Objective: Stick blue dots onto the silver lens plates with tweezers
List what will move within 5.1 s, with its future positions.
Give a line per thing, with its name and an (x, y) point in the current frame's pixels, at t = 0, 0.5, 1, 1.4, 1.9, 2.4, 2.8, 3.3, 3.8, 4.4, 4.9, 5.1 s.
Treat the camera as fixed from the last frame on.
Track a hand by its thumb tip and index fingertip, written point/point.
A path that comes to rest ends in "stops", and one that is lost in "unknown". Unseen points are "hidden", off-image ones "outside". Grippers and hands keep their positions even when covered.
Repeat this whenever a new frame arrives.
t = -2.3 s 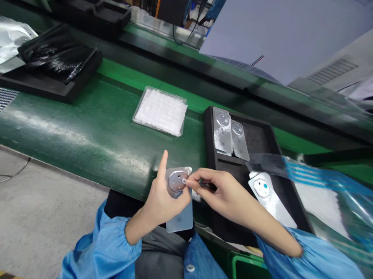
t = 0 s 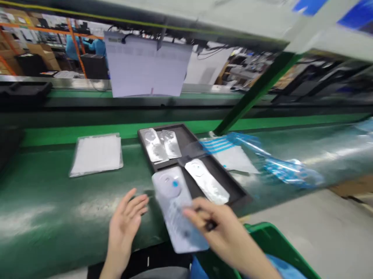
silver phone back plate: (180, 211) (139, 236) (142, 234) (142, 231) (141, 232) (141, 235) (142, 235) (141, 235) (143, 236) (143, 241) (143, 236) (143, 236)
black tweezers: (210, 225) (181, 239) (162, 236) (161, 233) (157, 230) (159, 230) (161, 234) (161, 232) (161, 231) (162, 235) (161, 238) (161, 238)
small blue dot sticker: (175, 184) (164, 194) (152, 206) (141, 215) hidden hidden hidden (142, 216) hidden hidden (144, 217) (144, 217)
left hand: (140, 210)/(137, 195) (138, 209)/(134, 210) (146, 215)/(143, 209) (149, 217)/(146, 207) (149, 216)/(147, 206) (150, 217)/(149, 205) (150, 219)/(148, 202) (149, 219)/(147, 200) (151, 220)/(150, 201) (150, 221)/(148, 198) stops
right hand: (186, 206)/(196, 223) (160, 227)/(155, 222) (150, 218)/(141, 219) (151, 215)/(146, 215) (149, 213)/(148, 216) (151, 214)/(148, 218) (151, 217)/(148, 220) (152, 217)/(148, 221) (154, 214)/(149, 217) (154, 216)/(149, 220) (152, 218)/(149, 222) (152, 219)/(149, 223)

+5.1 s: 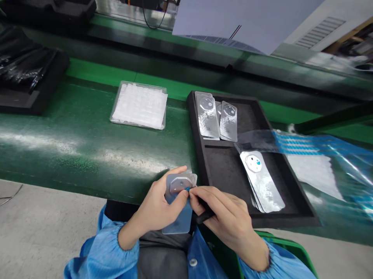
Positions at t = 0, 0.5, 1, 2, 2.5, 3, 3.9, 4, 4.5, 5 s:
silver phone back plate: (178, 203) (178, 203) (178, 202) (178, 201) (177, 202) (180, 195) stops
black tweezers: (203, 216) (204, 217) (205, 218) (206, 208) (235, 218) (212, 215) (210, 215) (208, 216) stops
small blue dot sticker: (188, 188) (187, 189) (187, 190) (186, 186) (185, 183) (185, 180) stops
left hand: (186, 192)/(186, 168) (187, 190)/(184, 168) (185, 192)/(184, 167) (185, 191)/(186, 169) (188, 183)/(184, 174) (185, 180)/(182, 166) (183, 181)/(182, 167) stops
right hand: (194, 193)/(190, 195) (195, 194)/(190, 196) (194, 193)/(190, 196) (193, 189)/(189, 192) (247, 219)/(210, 195) (190, 198)/(192, 189) (190, 200)/(190, 190) stops

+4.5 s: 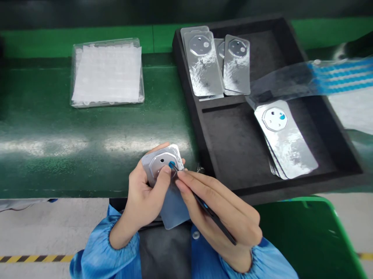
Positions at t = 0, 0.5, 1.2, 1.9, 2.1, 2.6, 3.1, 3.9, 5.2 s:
black tweezers: (206, 206) (205, 209) (207, 206) (228, 208) (212, 194) (202, 196) (204, 197) (199, 196) (203, 201)
left hand: (170, 164)/(168, 147) (170, 164)/(167, 147) (170, 165)/(167, 148) (172, 165)/(170, 148) (171, 168)/(171, 148) stops
right hand: (182, 187)/(177, 177) (182, 188)/(174, 178) (185, 189)/(177, 178) (203, 174)/(187, 171) (189, 166)/(177, 162) (187, 168)/(177, 168) (180, 167)/(177, 171) (183, 167)/(176, 170) (182, 171)/(177, 175)

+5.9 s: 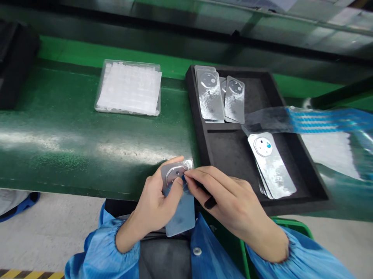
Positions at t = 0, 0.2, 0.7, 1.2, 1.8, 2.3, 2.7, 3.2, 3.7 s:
silver phone back plate: (179, 198) (179, 197) (178, 198) (179, 198) (178, 199) (176, 198) (157, 190) (147, 168) (142, 161)
black tweezers: (210, 201) (206, 201) (208, 205) (210, 208) (243, 226) (278, 245) (313, 264) (132, 67) hidden
left hand: (180, 179)/(183, 159) (180, 179)/(183, 158) (180, 177)/(183, 158) (179, 178)/(182, 158) (180, 174)/(178, 157) (181, 175)/(172, 149) (157, 166)/(152, 148) (140, 155)/(142, 144) (137, 152)/(130, 133)
right hand: (195, 177)/(186, 176) (194, 177)/(185, 177) (192, 179)/(186, 181) (194, 181)/(187, 185) unknown

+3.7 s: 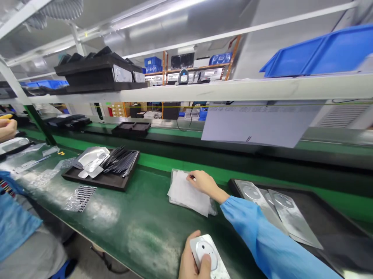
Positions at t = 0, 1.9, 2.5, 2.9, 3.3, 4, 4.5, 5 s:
silver phone back plate: (214, 270) hidden outside outside outside outside outside outside
black tweezers: hidden hidden outside outside outside outside (242, 278) outside
small white round lens piece: hidden hidden (226, 278) (216, 271) (213, 268) (212, 268) (211, 271) (210, 271)

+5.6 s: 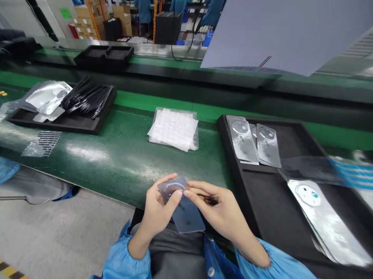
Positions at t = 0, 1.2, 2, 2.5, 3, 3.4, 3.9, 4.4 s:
silver phone back plate: (182, 205) (193, 205) (195, 194) (191, 196) (192, 194) (195, 198) (195, 199) (191, 208)
black tweezers: (211, 201) hidden (200, 212) (202, 202) hidden hidden hidden (217, 214)
small white round lens piece: hidden hidden hidden hidden hidden hidden (183, 191) (176, 182)
left hand: (181, 190)/(176, 176) (183, 202)/(186, 199) (179, 187)/(180, 183) (180, 189)/(181, 184) (180, 188)/(181, 183) (183, 196)/(183, 188) (182, 192)/(183, 182) (177, 185)/(167, 167)
right hand: (183, 189)/(179, 186) (189, 200)/(189, 204) (191, 192)/(181, 190) (187, 190)/(181, 193) (185, 186)/(183, 183) (186, 192)/(182, 191) (189, 189)/(185, 189) (191, 205)/(205, 218)

